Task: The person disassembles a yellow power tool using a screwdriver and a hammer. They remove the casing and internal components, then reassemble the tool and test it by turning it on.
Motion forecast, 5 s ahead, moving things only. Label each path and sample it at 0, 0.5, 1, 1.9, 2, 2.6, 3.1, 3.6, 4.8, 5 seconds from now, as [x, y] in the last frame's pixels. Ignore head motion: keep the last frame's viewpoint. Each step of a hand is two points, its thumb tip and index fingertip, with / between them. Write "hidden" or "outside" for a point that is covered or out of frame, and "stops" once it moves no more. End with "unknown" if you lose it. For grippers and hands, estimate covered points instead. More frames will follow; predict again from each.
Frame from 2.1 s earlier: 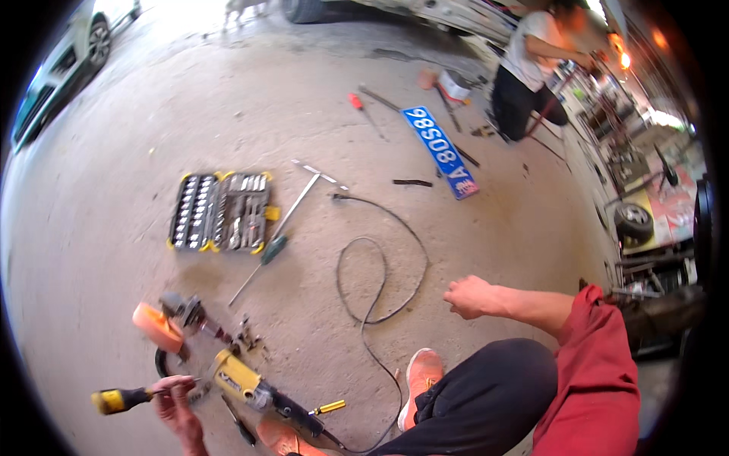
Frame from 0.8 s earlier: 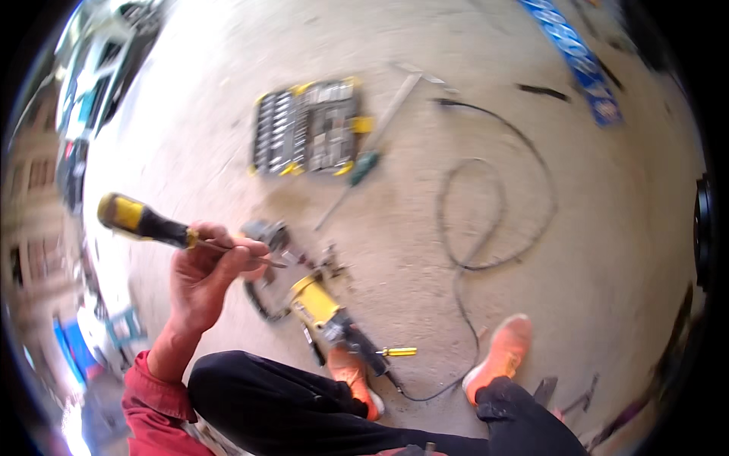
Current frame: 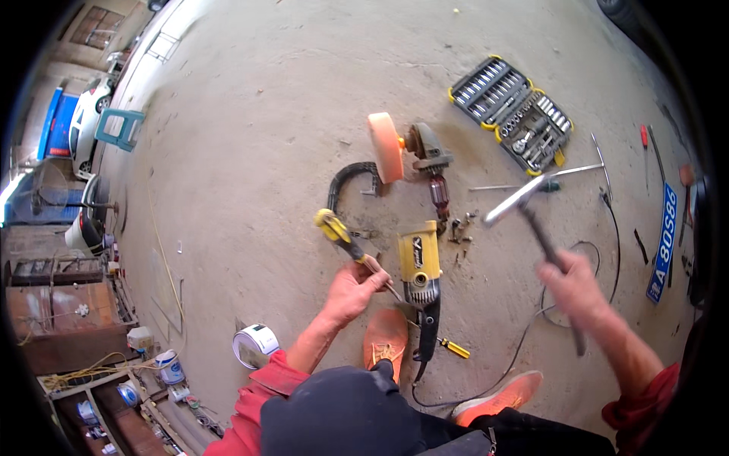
large yellow and black screwdriver: [355, 252] [392, 238] [392, 221] [401, 219] [403, 221] [422, 228] [417, 229] [413, 240] [423, 234] [424, 234]
metal hammer: [547, 251] [422, 205] [394, 194] [414, 175] [430, 159] [439, 150] [461, 117] [458, 155] [434, 142] [469, 78]
left hand: [385, 274]/[380, 274] [409, 269]/[407, 263] [408, 251]/[408, 242] [413, 237]/[416, 234] [414, 238]/[416, 237] [425, 249]/[427, 247] [421, 250]/[424, 246] [417, 254]/[420, 253] [427, 253]/[430, 251] [425, 252]/[429, 250]
right hand: [541, 268]/[546, 276] [410, 237]/[422, 228] [379, 219]/[385, 212] [425, 180]/[435, 203] [448, 167]/[465, 189] [493, 180]/[495, 161] [494, 146]/[483, 111] [496, 156]/[490, 125] [494, 171]/[474, 127] [507, 115]/[488, 65]

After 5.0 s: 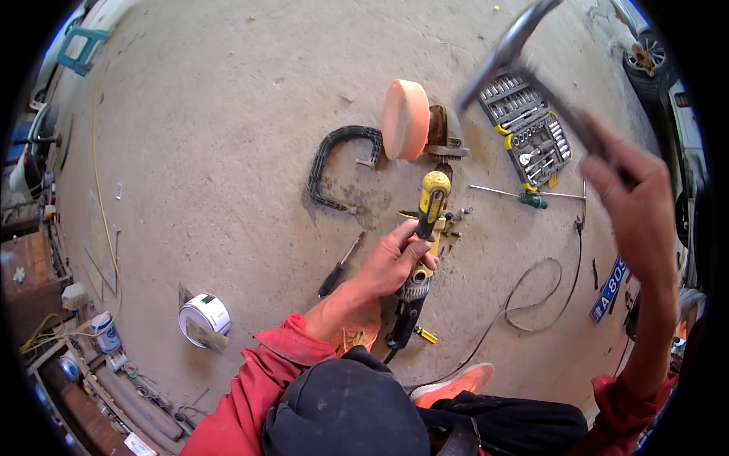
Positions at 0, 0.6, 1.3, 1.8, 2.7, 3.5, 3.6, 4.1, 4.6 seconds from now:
large yellow and black screwdriver: [426, 225] [411, 209] [430, 235] [427, 235] [405, 215] [427, 244] [422, 241] [366, 202] [389, 211]
metal hammer: [569, 116] [543, 189] [550, 175] [564, 178] [553, 184] [547, 212] [541, 228] [534, 218] [526, 217]
left hand: [425, 244]/[428, 243] [417, 226]/[422, 225] [427, 256]/[431, 257] [424, 258]/[429, 259] [410, 238]/[416, 241] [422, 264]/[429, 266] [422, 265]/[427, 267] [380, 223]/[387, 224] [397, 235]/[404, 237]
right hand: [590, 170]/[587, 114] [561, 233]/[557, 183] [567, 222]/[563, 165] [595, 229]/[587, 167] [571, 242]/[573, 185] [582, 260]/[575, 203] [567, 270]/[562, 214] [549, 264]/[550, 217] [540, 261]/[540, 218]

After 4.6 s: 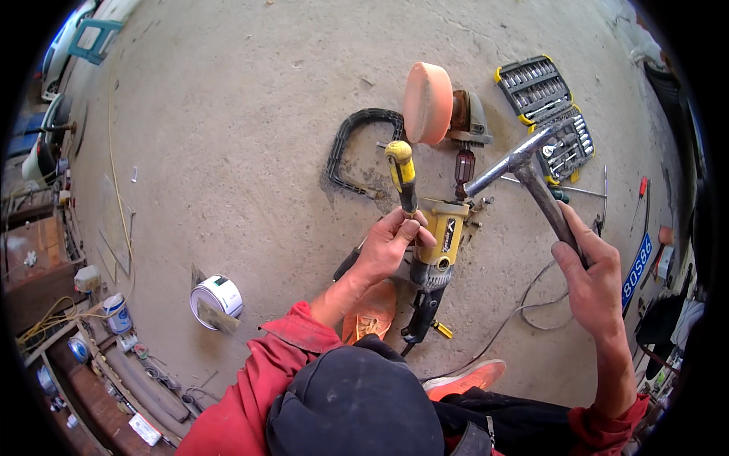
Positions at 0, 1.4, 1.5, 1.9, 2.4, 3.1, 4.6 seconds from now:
large yellow and black screwdriver: [408, 196] [430, 239] [428, 238] [425, 235] [415, 224] [421, 227] [442, 239]
metal hammer: [549, 207] [554, 199] [557, 199] hidden [580, 184] [544, 210] [564, 225]
left hand: [416, 221]/[423, 224] [429, 251]/[433, 254] [429, 251]/[432, 255] [426, 250]/[431, 256] [422, 243]/[427, 246] [427, 247]/[432, 250] [446, 257]/[451, 262]
right hand: [562, 254]/[563, 209] [569, 250]/[572, 198] [573, 255]/[575, 198] [639, 239]/[649, 200] [598, 259]/[601, 187] [566, 266]/[565, 204] [575, 270]/[579, 222]

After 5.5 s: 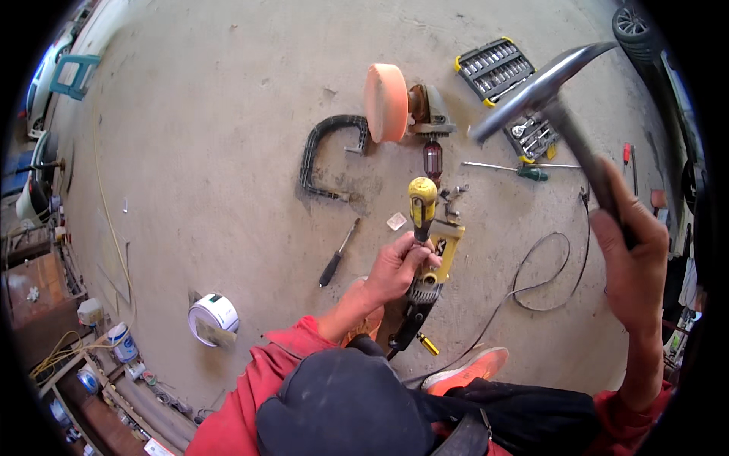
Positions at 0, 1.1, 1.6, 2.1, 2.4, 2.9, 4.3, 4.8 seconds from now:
large yellow and black screwdriver: [421, 228] [427, 232] [431, 236] [418, 239] [425, 247] [430, 253] [408, 233] [410, 242]
metal hammer: [583, 154] [550, 168] [563, 133] [546, 212] [545, 224] [542, 230] [564, 229] [549, 291]
left hand: [425, 249]/[430, 251] [429, 255]/[433, 259] [430, 258]/[434, 262] [423, 261]/[429, 264] [427, 269]/[433, 270] [432, 275]/[437, 274] [417, 259]/[420, 260] [408, 265]/[411, 270]
right hand: [597, 218]/[602, 162] [578, 216]/[573, 157] [581, 188]/[579, 135] [560, 247]/[559, 209] [555, 255]/[554, 218] [554, 265]/[554, 223] [566, 260]/[561, 238] [540, 294]/[545, 302]

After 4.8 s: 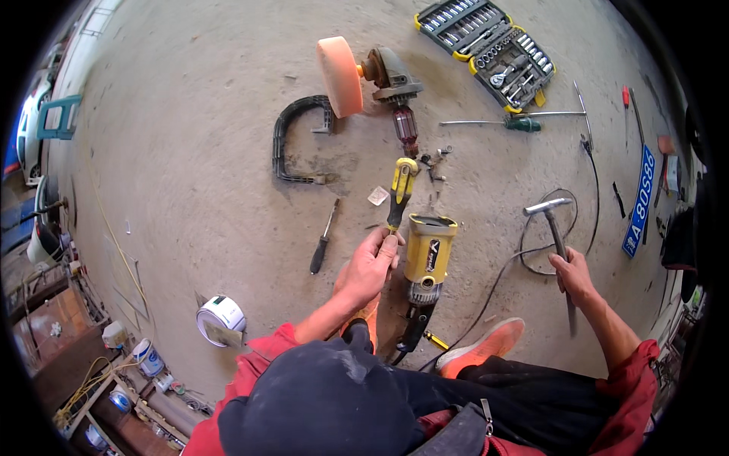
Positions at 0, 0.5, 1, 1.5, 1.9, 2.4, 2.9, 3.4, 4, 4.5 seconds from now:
large yellow and black screwdriver: [395, 213] [435, 231] [501, 248] [484, 256] [476, 254] [456, 253] [453, 251] [455, 250] [456, 256] [465, 266]
metal hammer: [560, 251] [559, 277] [574, 276] [574, 276] [574, 276] [560, 284] [574, 275] [635, 195] [593, 240] [597, 247]
left hand: [395, 238]/[401, 243] [424, 261]/[429, 265] [418, 254]/[384, 224] [449, 277]/[462, 257] [447, 282]/[458, 274] [442, 277]/[452, 277] [442, 277]/[446, 275] [446, 275]/[450, 273] [445, 279]/[452, 279] [449, 287]/[457, 286]
right hand: [552, 255]/[559, 264] [562, 264]/[575, 245] [501, 231]/[501, 232] [487, 256]/[494, 240] [474, 267]/[479, 242] [562, 279]/[572, 276] [566, 284]/[567, 281] [626, 247]/[623, 243] [596, 273]/[601, 278] [598, 280]/[603, 282]

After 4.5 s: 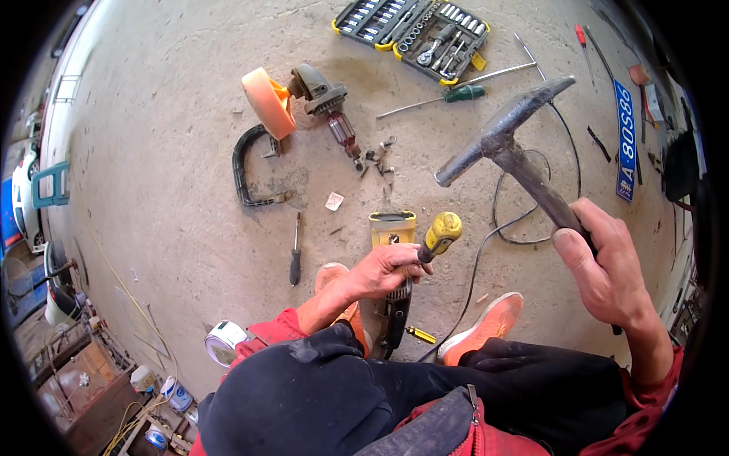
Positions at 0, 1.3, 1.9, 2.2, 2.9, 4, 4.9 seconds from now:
large yellow and black screwdriver: [428, 251] [427, 251] [432, 258] [435, 261] [389, 210] [314, 234] hidden
metal hammer: [549, 199] [602, 181] [559, 206] [558, 214] [570, 238] [541, 274] [541, 274]
yellow and black corded polisher body: [395, 286] [395, 286] [395, 286] [395, 286] [395, 286] [388, 288] [350, 238]
left hand: [418, 275]/[426, 273] [419, 275]/[425, 272] [422, 281]/[429, 280] [422, 281]/[429, 279] [400, 247]/[410, 248] [396, 291]/[379, 259] [287, 205]/[342, 185]
right hand: [562, 236]/[572, 237] [584, 246]/[590, 247] [566, 236]/[576, 256] [570, 240]/[578, 254] [562, 266]/[579, 272] [507, 289]/[512, 281] [386, 305]/[396, 289]

